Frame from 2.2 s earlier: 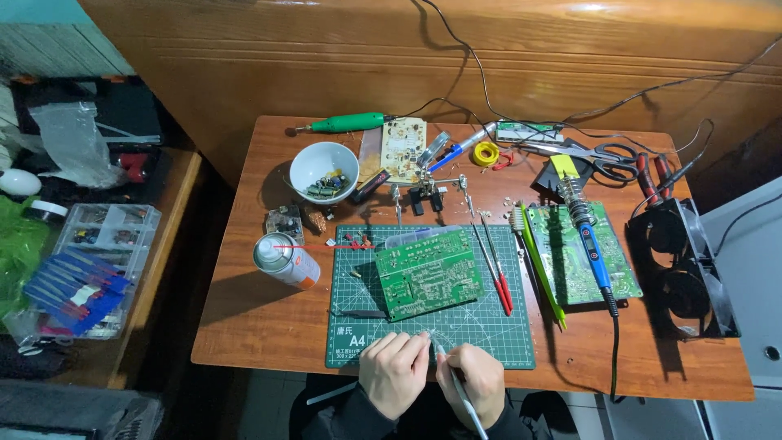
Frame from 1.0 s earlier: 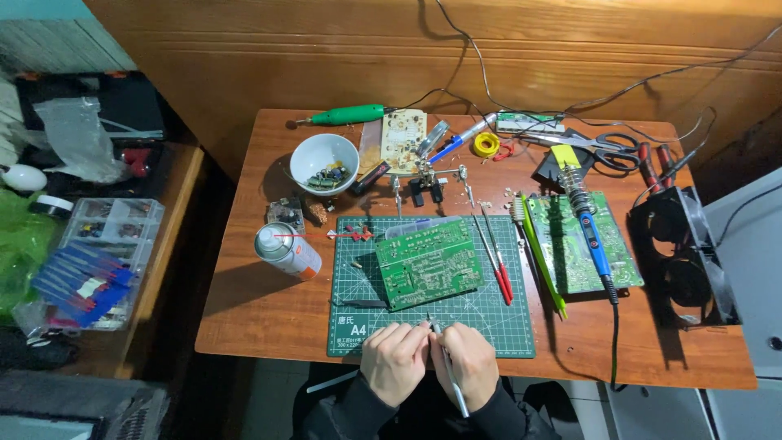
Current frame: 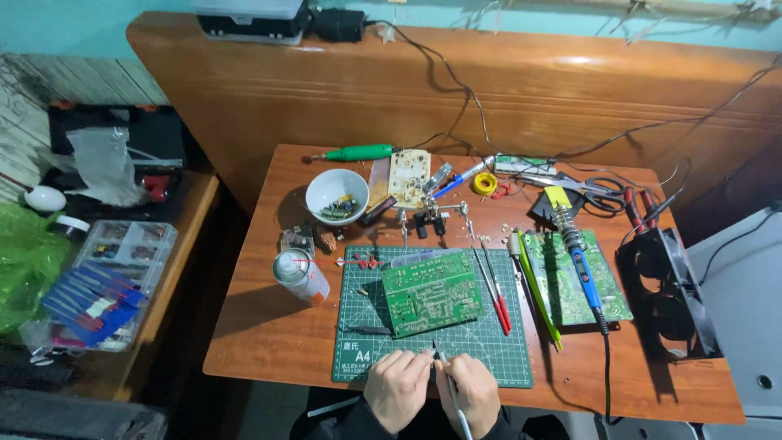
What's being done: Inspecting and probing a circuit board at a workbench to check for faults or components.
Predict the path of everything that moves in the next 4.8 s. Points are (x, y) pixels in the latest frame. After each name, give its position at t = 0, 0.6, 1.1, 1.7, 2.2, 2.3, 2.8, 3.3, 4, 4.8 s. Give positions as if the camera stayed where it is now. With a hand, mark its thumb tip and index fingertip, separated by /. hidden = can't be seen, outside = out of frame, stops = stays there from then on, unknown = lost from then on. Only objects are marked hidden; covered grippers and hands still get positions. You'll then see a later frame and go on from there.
silver craft knife: (455, 395) (464, 394) (484, 398) (498, 383) (483, 399) (470, 400) (464, 404) (462, 401) stops
right hand: (439, 365)/(449, 379) (452, 366)/(461, 384) (467, 360)/(470, 376) (482, 353)/(489, 366) (459, 361)/(465, 372) (447, 363)/(459, 378) (443, 368)/(455, 383) (442, 369)/(456, 385) (438, 363)/(450, 379) (439, 365)/(451, 378)

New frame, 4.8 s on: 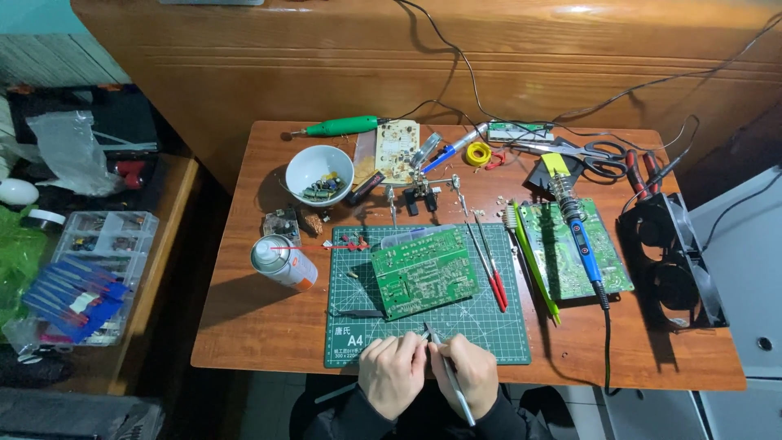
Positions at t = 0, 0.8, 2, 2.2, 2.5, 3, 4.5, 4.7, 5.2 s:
silver craft knife: (452, 379) (460, 381) (461, 381) (463, 379) (478, 371) (473, 372) (479, 378) (482, 384) (474, 374)
right hand: (433, 347)/(445, 360) (441, 350)/(454, 364) (442, 347)/(454, 364) (444, 345)/(456, 361) (461, 340)/(471, 355) (457, 342)/(469, 354) (459, 343)/(467, 354) (458, 346)/(467, 360) (454, 346)/(467, 352)

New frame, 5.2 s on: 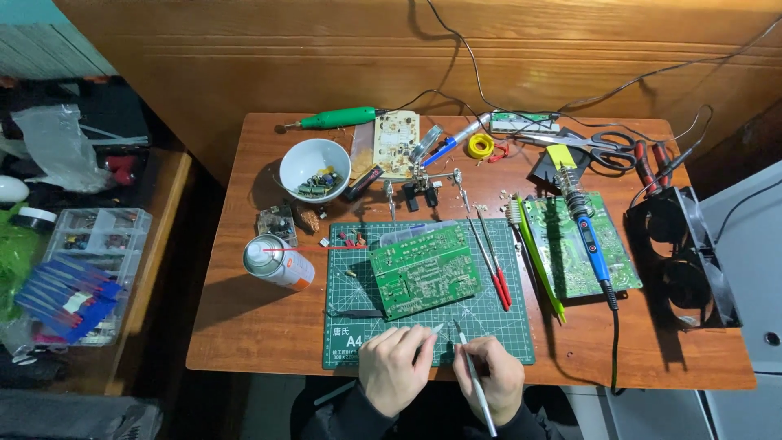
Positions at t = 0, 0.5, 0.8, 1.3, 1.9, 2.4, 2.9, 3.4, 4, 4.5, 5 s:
right hand: (455, 349)/(468, 355) (465, 346)/(472, 356) (463, 346)/(473, 364) (452, 344)/(456, 366) (453, 343)/(462, 366) (454, 343)/(461, 367) (457, 342)/(457, 364) (452, 339)/(471, 364) (445, 332)/(463, 358) (460, 348)/(464, 368) (462, 348)/(460, 367)

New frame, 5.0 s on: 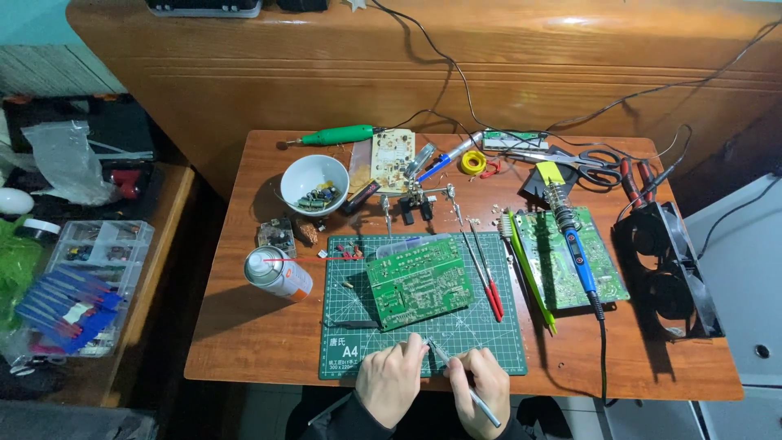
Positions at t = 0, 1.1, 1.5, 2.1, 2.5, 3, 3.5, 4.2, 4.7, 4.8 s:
silver craft knife: (467, 386) (460, 390) (460, 388) (459, 390) (465, 392) (459, 390) (465, 390) (464, 392) (502, 381) (515, 375)
translucent glue stick: (360, 389) (363, 390) (366, 390) (340, 372) (338, 352) (332, 339) stops
left hand: (428, 347)/(414, 354) (424, 345)/(412, 353) (425, 344)/(412, 354) (410, 346)/(399, 350) (409, 347)/(404, 350) (388, 343)/(400, 332) (359, 329)/(357, 321) (357, 327)/(352, 323) (349, 327)/(362, 317) (340, 327)/(359, 315)
right hand: (454, 358)/(453, 377) (446, 359)/(452, 381) (446, 359)/(453, 381) (449, 367)/(455, 387) (452, 367)/(458, 382) (451, 367)/(461, 388) (456, 366)/(462, 384) (455, 365)/(461, 384) (486, 352)/(485, 357) (497, 345)/(496, 350)

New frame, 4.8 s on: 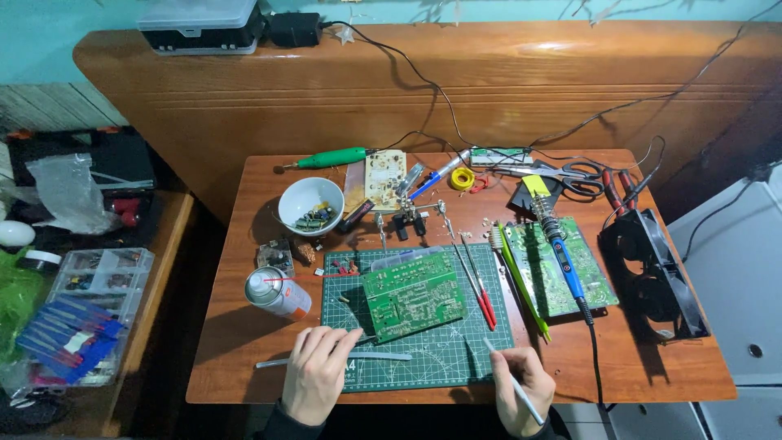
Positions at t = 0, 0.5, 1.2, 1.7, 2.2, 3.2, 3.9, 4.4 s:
silver craft knife: (513, 381) (488, 346) (470, 287) stops
black tweezers: (353, 341) (346, 344) (410, 359) (332, 315) (313, 318) (340, 302) (345, 305) (346, 298)
left hand: (341, 342)/(359, 329) (347, 354)/(354, 337) (429, 363)/(413, 340) (334, 311)/(363, 322) (318, 314)/(349, 328) (342, 301)/(356, 284) (348, 305)/(364, 292) (348, 297)/(364, 280)
right hand: (494, 353)/(494, 358) (469, 357)/(478, 326) (432, 365)/(432, 356) (435, 333)/(444, 332) (472, 334)/(480, 336) (437, 294)/(454, 262) (454, 301)/(462, 272) (453, 298)/(462, 266)

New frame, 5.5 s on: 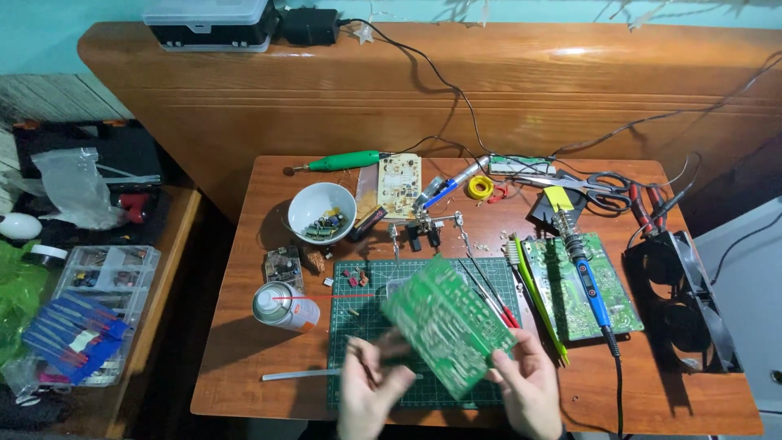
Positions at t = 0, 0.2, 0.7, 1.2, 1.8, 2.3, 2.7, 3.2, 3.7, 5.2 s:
black tweezers: (365, 365) (383, 367) (354, 337) (349, 323) (353, 319) (346, 317) (343, 320) (348, 320) (351, 318) (356, 336)
green circuit board: (447, 328) (444, 317) (442, 333) (428, 307) (427, 308) (426, 306) (424, 312) (423, 310) stops
left hand: (406, 366)/(373, 362) (432, 372)/(394, 372) (387, 346)/(362, 341) (385, 332)/(360, 326) (382, 325)/(363, 320) (379, 316)/(358, 314) (375, 316)/(360, 319) (377, 317)/(359, 323) (383, 315)/(364, 315) (380, 317)/(363, 326)
right hand: (495, 355)/(502, 334) (470, 361)/(480, 349) (495, 336)/(488, 309) (478, 336)/(480, 302) (475, 339)/(478, 306) (469, 340)/(477, 303) (465, 345)/(477, 303) (468, 340)/(476, 305) (473, 338)/(476, 314) (462, 340)/(478, 310)

